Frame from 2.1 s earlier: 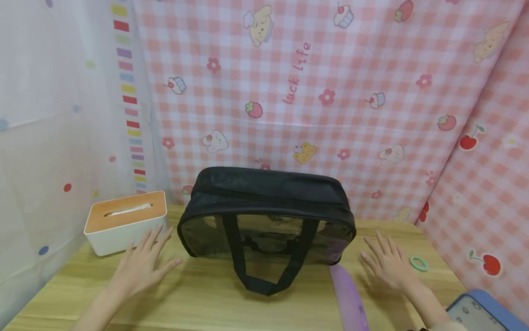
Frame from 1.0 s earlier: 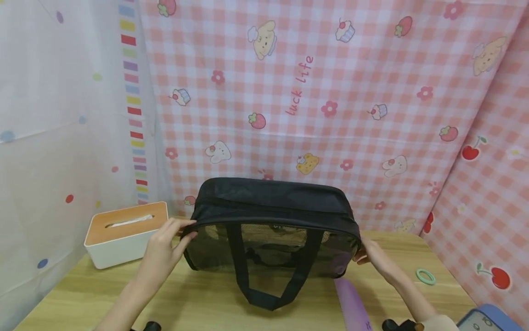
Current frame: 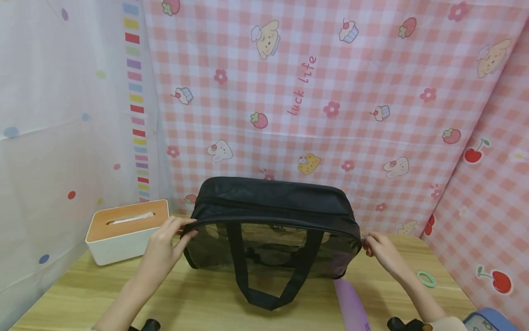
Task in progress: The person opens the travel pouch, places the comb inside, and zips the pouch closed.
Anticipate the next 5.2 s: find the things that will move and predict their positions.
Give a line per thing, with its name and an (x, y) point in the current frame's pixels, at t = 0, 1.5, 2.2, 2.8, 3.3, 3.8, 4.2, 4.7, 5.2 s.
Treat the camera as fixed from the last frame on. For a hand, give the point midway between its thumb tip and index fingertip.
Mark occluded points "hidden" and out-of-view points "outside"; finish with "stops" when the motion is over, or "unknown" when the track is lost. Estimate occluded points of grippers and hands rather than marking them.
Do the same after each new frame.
right hand: (359, 238) (356, 210) (339, 205) (325, 204) (309, 203) (301, 201) (282, 202) (255, 202) (218, 198)

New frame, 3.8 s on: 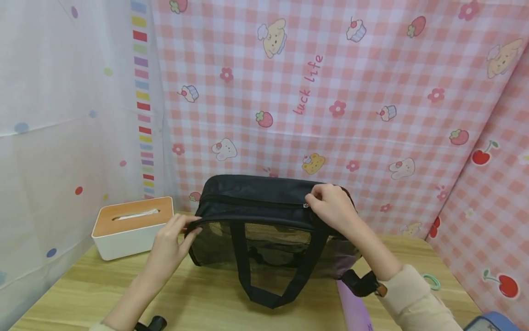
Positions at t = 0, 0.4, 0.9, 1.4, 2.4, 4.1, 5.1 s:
purple comb: (355, 310) (355, 310) (355, 310) (355, 310) (355, 310) (402, 264) (317, 207)
left hand: (203, 223) (203, 223) (202, 224) (203, 225) (206, 222) (266, 206) (263, 207)
right hand: (306, 201) (286, 201) (260, 201) (223, 196) (343, 237) (412, 273) (345, 209)

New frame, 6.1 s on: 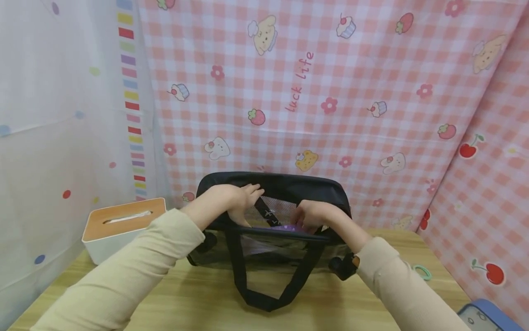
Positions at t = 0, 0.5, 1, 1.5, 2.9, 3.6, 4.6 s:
purple comb: (283, 231) (268, 265) stops
left hand: (258, 206) (258, 202) (212, 213) (200, 214) stops
right hand: (296, 221) (294, 212) (271, 204) (222, 196) (233, 196) (244, 194) (276, 194)

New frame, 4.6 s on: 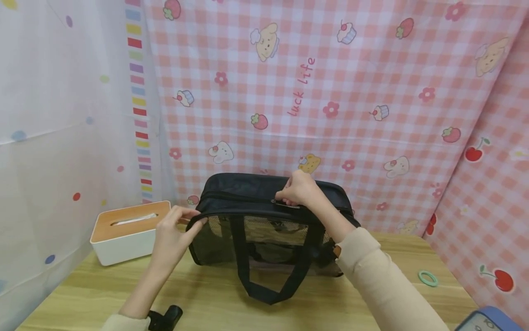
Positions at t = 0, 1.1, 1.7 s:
right hand: (277, 197) (321, 200) unknown

